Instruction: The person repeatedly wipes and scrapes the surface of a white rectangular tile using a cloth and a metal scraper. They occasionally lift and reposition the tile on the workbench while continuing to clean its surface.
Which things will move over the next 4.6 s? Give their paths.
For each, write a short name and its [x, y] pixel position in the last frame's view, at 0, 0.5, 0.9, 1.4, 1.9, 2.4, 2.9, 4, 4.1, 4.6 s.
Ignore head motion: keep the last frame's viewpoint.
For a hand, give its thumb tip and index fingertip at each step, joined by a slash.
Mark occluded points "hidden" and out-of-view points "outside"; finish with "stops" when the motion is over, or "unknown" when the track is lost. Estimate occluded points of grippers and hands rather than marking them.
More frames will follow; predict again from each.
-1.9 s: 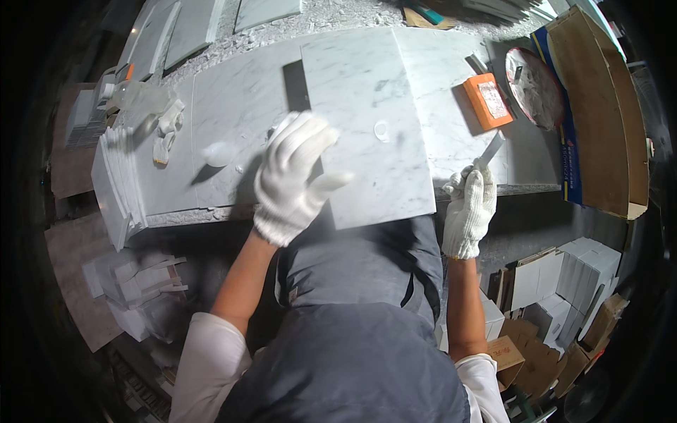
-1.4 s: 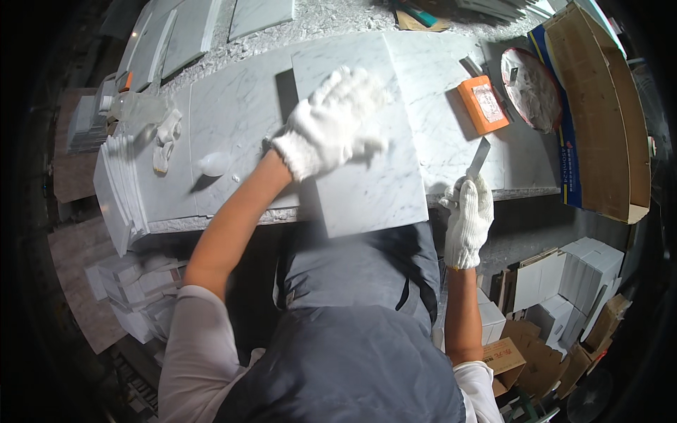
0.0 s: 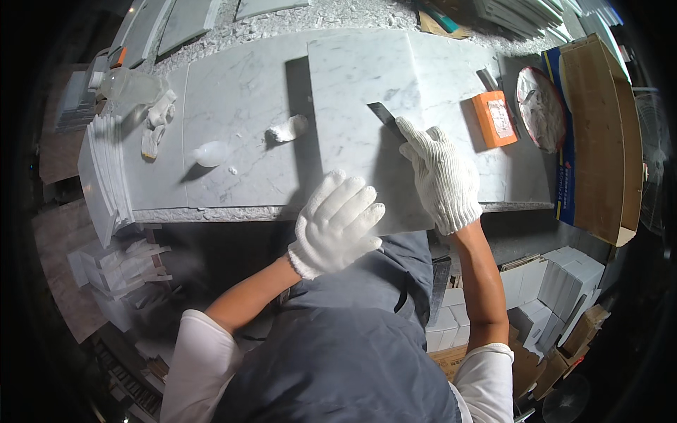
flat metal scraper blade: [385, 118] [374, 121] [374, 122] [366, 162] [491, 181] [504, 227] [486, 209] [497, 204] [498, 203] [485, 211]
left hand: [373, 235]/[375, 208] [372, 233]/[372, 211] [373, 230]/[375, 210] [376, 232]/[379, 207] [361, 139]/[353, 89] [399, 215]/[411, 179] [415, 230]/[422, 186] [439, 256]/[456, 209] [419, 204]/[426, 166] [427, 151]/[424, 107]
right hand: [412, 152]/[405, 125] [412, 152]/[394, 126] [405, 149]/[384, 123] [410, 173]/[380, 153] [493, 202]/[494, 196] [495, 246]/[498, 238] [479, 227]/[478, 218] [489, 224]/[488, 214] [489, 225]/[488, 215] [476, 233]/[473, 223]

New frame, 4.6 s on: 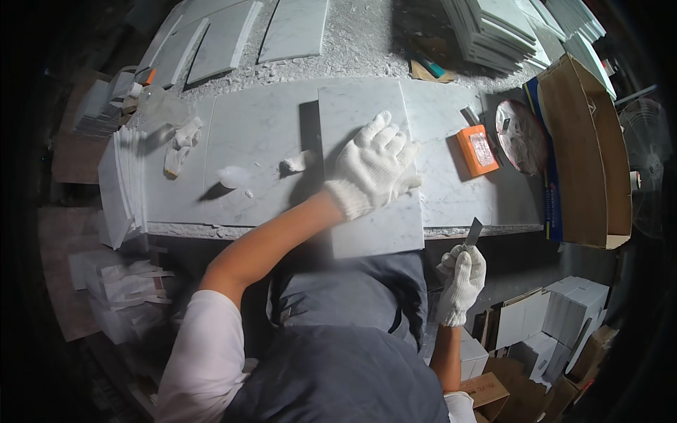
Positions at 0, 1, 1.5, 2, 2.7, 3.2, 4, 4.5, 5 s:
flat metal scraper blade: [473, 234] [463, 228] [462, 222] [463, 221] [467, 222] [475, 223] [477, 212] [470, 194] [454, 184]
small white cloth pad: [298, 162] [290, 155] [388, 177] [391, 181] [299, 138] [294, 129] stops
left hand: [417, 181]/[414, 143] [285, 153]/[284, 142] [380, 167]/[380, 165] [384, 166]/[376, 171] [300, 129]/[289, 113] [394, 125]/[384, 80] [412, 177]/[413, 141] [404, 187]/[404, 154] [411, 175]/[407, 144]
right hand: [465, 254]/[463, 246] [455, 248]/[453, 240] [456, 245]/[455, 236] [456, 245]/[455, 234] [460, 244]/[458, 234] [467, 244]/[465, 236] [470, 231]/[466, 224] [466, 215]/[465, 208] [454, 210]/[452, 203]

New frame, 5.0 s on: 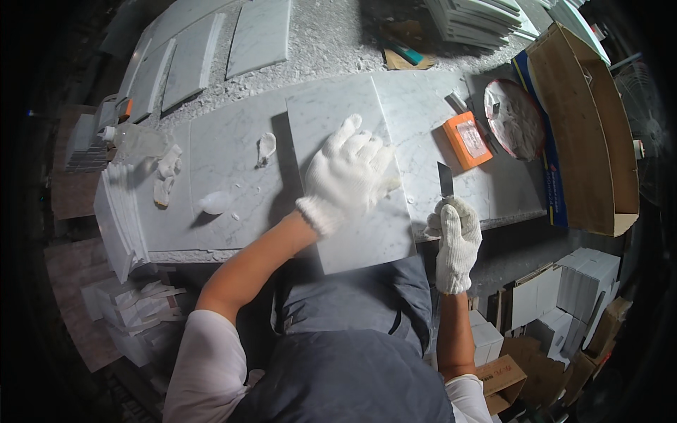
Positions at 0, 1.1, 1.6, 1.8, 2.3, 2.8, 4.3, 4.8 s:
flat metal scraper blade: [445, 181] [450, 198] [456, 200] [456, 203] [456, 205] [465, 209] [473, 226] [470, 230]
small white cloth pad: [266, 148] [390, 142] [390, 125] [383, 113] [378, 129] [324, 137] hidden hidden
left hand: [396, 178]/[388, 146] [381, 143]/[379, 135] [384, 120]/[379, 124] [372, 118]/[370, 125] [372, 132]/[369, 132] [308, 145]/[308, 135] [330, 265]/[325, 250] [347, 314]/[353, 305]
right hand: [447, 209]/[445, 201] [450, 223]/[447, 215] [455, 224]/[453, 216] [456, 228]/[453, 219] [456, 231]/[453, 222] [462, 235]/[462, 224] [461, 249]/[458, 239] [457, 251]/[455, 239]

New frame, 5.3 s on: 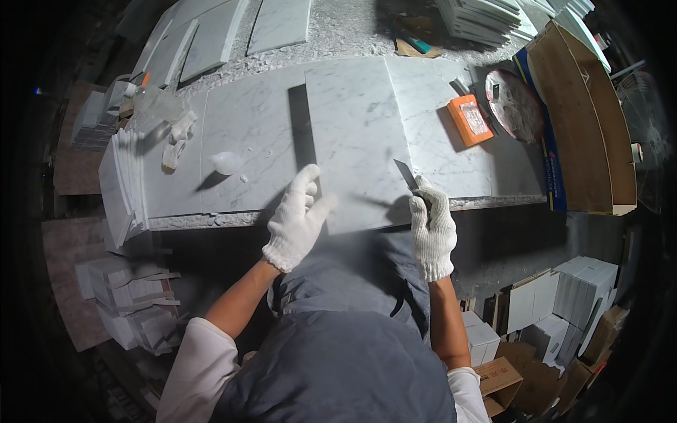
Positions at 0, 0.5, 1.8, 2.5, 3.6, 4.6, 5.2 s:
wooden stool with gray top: hidden hidden hidden hidden [358, 307] [361, 302] [360, 324]
left hand: [331, 201]/[313, 167] [373, 185]/[375, 153] [233, 228]/[286, 200] [202, 199]/[264, 186] [214, 280]/[225, 267] [280, 265]/[274, 261] [282, 333]/[275, 327]
right hand: [413, 198]/[418, 188] [407, 207]/[411, 194] [501, 150]/[509, 115] [266, 222]/[271, 180] [348, 311]/[368, 318] [333, 334]/[346, 347] [342, 371]/[339, 370]

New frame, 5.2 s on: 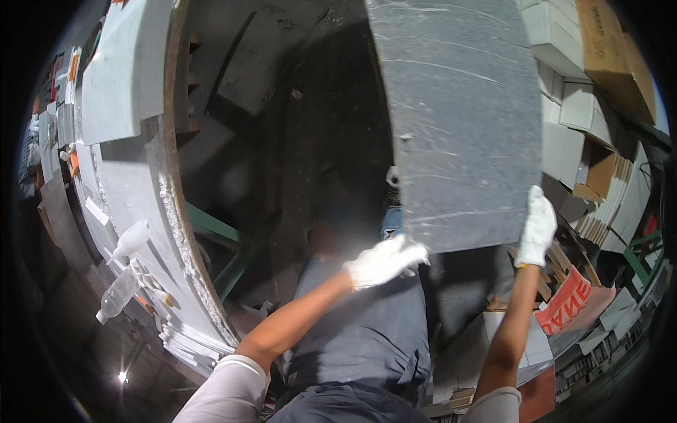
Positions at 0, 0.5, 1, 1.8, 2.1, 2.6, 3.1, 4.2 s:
small white cloth pad: [296, 94] [296, 94] [305, 98] [325, 106] [323, 228] [292, 363] hidden [101, 363]
wooden stool with gray top: [463, 122] [502, 123] [557, 94] [484, 96] [459, 96] [462, 96] [430, 109] [54, 295]
left hand: [425, 254]/[417, 256] [323, 137]/[310, 126] [308, 100]/[296, 92] [303, 109]/[316, 103] [329, 189]/[336, 189] [314, 327]/[318, 306] [239, 311]/[237, 289] [123, 348]/[138, 276]
right hand: [532, 188]/[530, 191] [555, 232]/[559, 221] [552, 225]/[559, 222] [541, 212]/[543, 203] [532, 191]/[534, 187] [481, 191]/[452, 187] [416, 189]/[383, 178] [144, 355]/[123, 337]

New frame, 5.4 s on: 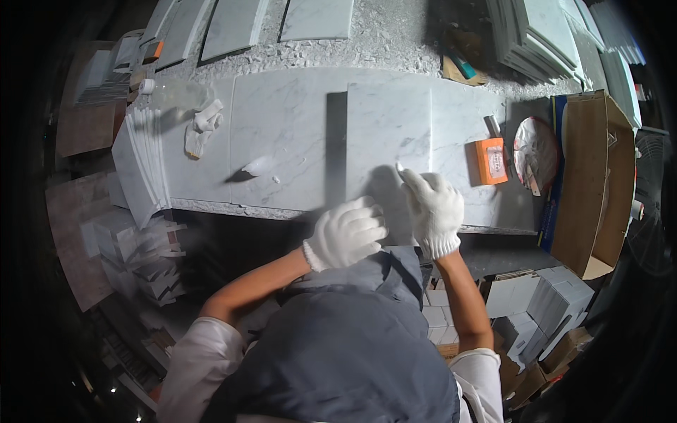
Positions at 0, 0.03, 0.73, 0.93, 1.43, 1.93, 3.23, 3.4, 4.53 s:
white rectangular marble tile: [389, 159] [389, 159] [389, 159] [389, 159] [389, 159] [388, 162] [239, 4] [230, 6] [236, 5]
small white cloth pad: [401, 168] [394, 171] [398, 164] [392, 240] [469, 254] [423, 213] hidden hidden hidden
left hand: [377, 247]/[379, 238] [373, 246]/[372, 240] [376, 247]/[379, 228] [355, 246]/[361, 224] [405, 291]/[418, 270] [349, 214]/[341, 194] [217, 14]/[213, 32] [210, 12]/[209, 26] outside
right hand: [418, 190]/[417, 179] [409, 190]/[409, 180] [398, 179]/[400, 169] [412, 246]/[401, 236] [466, 265]/[466, 247] [424, 226]/[427, 214] [405, 197]/[408, 182] stops

